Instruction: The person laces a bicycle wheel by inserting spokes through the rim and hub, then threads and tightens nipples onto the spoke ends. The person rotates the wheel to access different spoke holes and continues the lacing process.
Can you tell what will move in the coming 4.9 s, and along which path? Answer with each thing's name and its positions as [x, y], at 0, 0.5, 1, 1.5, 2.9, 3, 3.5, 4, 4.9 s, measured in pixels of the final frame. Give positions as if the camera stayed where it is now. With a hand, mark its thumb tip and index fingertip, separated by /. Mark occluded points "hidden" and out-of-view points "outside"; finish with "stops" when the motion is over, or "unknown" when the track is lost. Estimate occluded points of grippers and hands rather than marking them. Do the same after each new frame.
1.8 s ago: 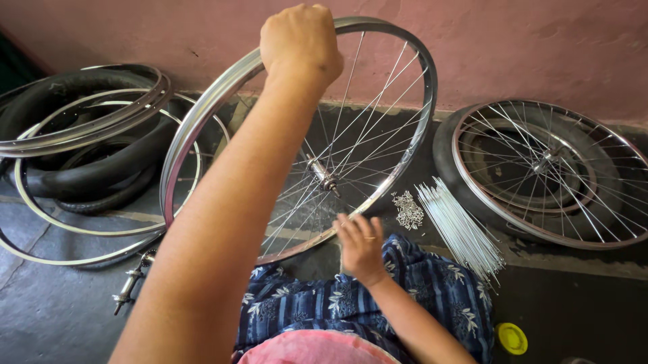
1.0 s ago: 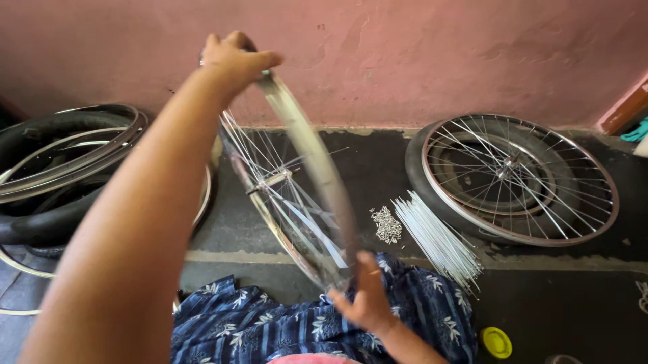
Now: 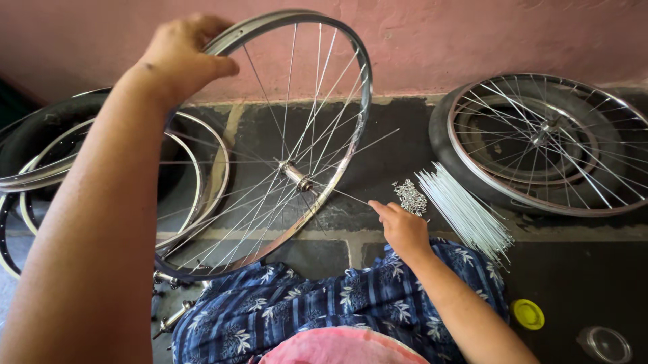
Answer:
partly laced bicycle wheel: [281, 167] [286, 147] [292, 166] [293, 170] [273, 162] [275, 162] [277, 164] [279, 170] [271, 177]
left hand: [233, 69]/[229, 34] [197, 183]/[164, 161] [228, 87]/[209, 59] [281, 42]/[263, 28] [264, 21]/[250, 28] [267, 22]/[253, 26] [265, 29]/[253, 25] [264, 35]/[250, 32] [234, 60]/[224, 53]
right hand: [382, 217]/[369, 202] [371, 202]/[363, 188] [388, 227]/[375, 212] [354, 232]/[347, 218] [293, 151]/[289, 127] [291, 130]/[290, 92] [282, 133]/[265, 84] [284, 118]/[295, 125] [287, 111]/[285, 104]

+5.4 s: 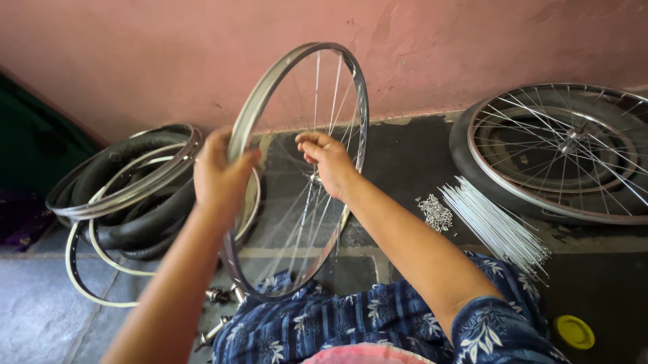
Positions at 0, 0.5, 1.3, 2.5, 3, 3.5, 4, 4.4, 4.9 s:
partly laced bicycle wheel: [306, 178] [305, 186] [297, 174] [301, 174] [320, 180] [347, 184] [335, 186] [328, 191] [335, 189]
left hand: [257, 153]/[240, 134] [266, 184]/[271, 152] [231, 217]/[238, 181] [224, 217]/[240, 183] [336, 228]/[332, 206] [378, 237]/[389, 226] [371, 229]/[378, 235] [361, 232]/[370, 232] [367, 229]/[373, 226]
right hand: [304, 145]/[299, 140] [295, 186]/[289, 183] [436, 224]/[433, 223] [427, 210]/[432, 209] [393, 303]/[391, 298] [392, 327]/[393, 318] [388, 339]/[387, 328] [415, 315]/[413, 309] [387, 239]/[377, 225]

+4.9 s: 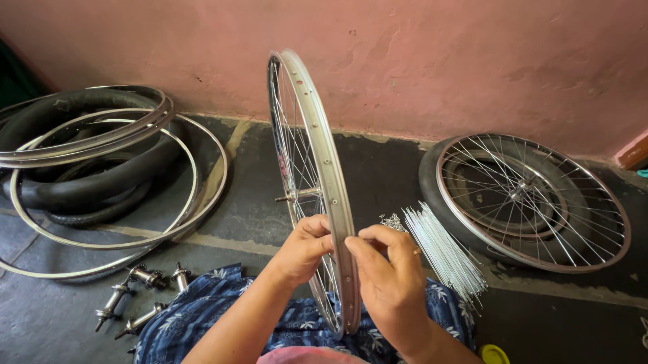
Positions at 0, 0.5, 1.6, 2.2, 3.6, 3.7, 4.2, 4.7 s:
left hand: [336, 239]/[341, 236] [335, 239]/[344, 233] [337, 248]/[343, 241] [337, 249]/[346, 252] [336, 256]/[344, 257] [337, 258]/[344, 258] [331, 250]/[341, 250] [328, 229]/[329, 227]
right hand: [357, 252]/[352, 238] [347, 248]/[346, 235] [344, 266]/[340, 249] [356, 282]/[355, 261] [340, 317]/[365, 288] [339, 317]/[364, 288] [340, 316]/[361, 288] [338, 315]/[356, 288]

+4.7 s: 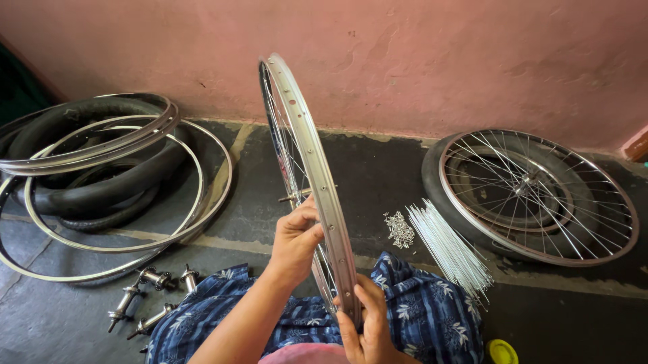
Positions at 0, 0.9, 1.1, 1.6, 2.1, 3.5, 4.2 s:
partly laced bicycle wheel: [308, 192] [307, 193] [309, 194] [311, 192] [281, 183] [286, 175] [289, 186]
left hand: [331, 227]/[331, 225] [329, 224]/[337, 222] [321, 213]/[325, 206] [324, 183]/[332, 182] [256, 231]/[244, 176] [220, 208]/[224, 158] [242, 248]/[235, 199]
right hand: [343, 312]/[360, 285] [342, 311]/[356, 286] [342, 308]/[357, 283] [344, 309]/[356, 286] [292, 318]/[285, 280] [299, 242]/[291, 226] [268, 212]/[253, 193]

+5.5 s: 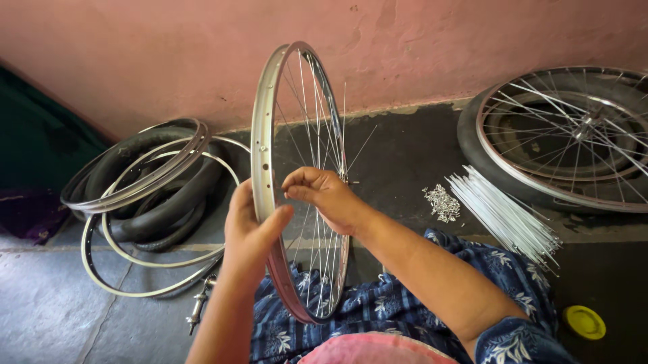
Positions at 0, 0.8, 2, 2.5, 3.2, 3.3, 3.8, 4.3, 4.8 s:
partly laced bicycle wheel: [309, 182] [302, 175] [308, 171] [323, 180] [331, 183] stops
left hand: [287, 218]/[269, 189] [276, 276]/[270, 239] [302, 255]/[299, 213] [381, 241]/[363, 198] [374, 227]/[378, 223] [376, 226]/[380, 225] [369, 227]/[379, 227] [371, 227]/[379, 224] [374, 221]/[380, 217]
right hand: [290, 191]/[286, 188] [435, 196]/[434, 191] [412, 222]/[411, 217] [387, 307]/[385, 302] [397, 313]/[396, 305] [397, 312]/[395, 305] [422, 288]/[419, 280] [386, 235]/[385, 227] [378, 230]/[375, 221]

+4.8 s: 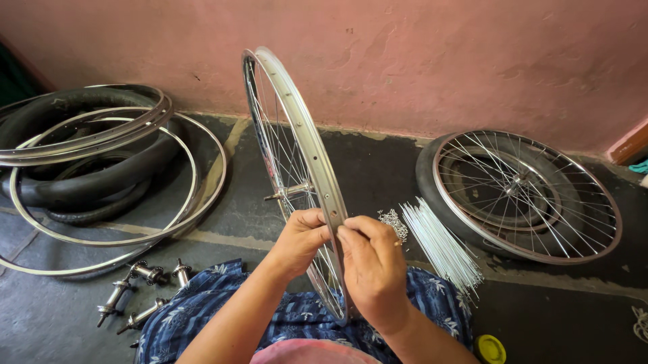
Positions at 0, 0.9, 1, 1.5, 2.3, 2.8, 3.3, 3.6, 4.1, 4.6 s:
left hand: [336, 229]/[342, 226] [327, 230]/[337, 229] [323, 235]/[335, 229] [321, 234]/[332, 230] [321, 236]/[331, 239] [320, 232]/[328, 239] [316, 232]/[325, 237] [318, 239]/[324, 233] [319, 237]/[328, 236] [318, 232]/[329, 240]
right hand: [343, 236]/[343, 226] [335, 249]/[335, 235] [339, 255]/[335, 236] [340, 267]/[330, 238] [345, 295]/[363, 269] [343, 300]/[358, 274] [346, 296]/[355, 278] stops

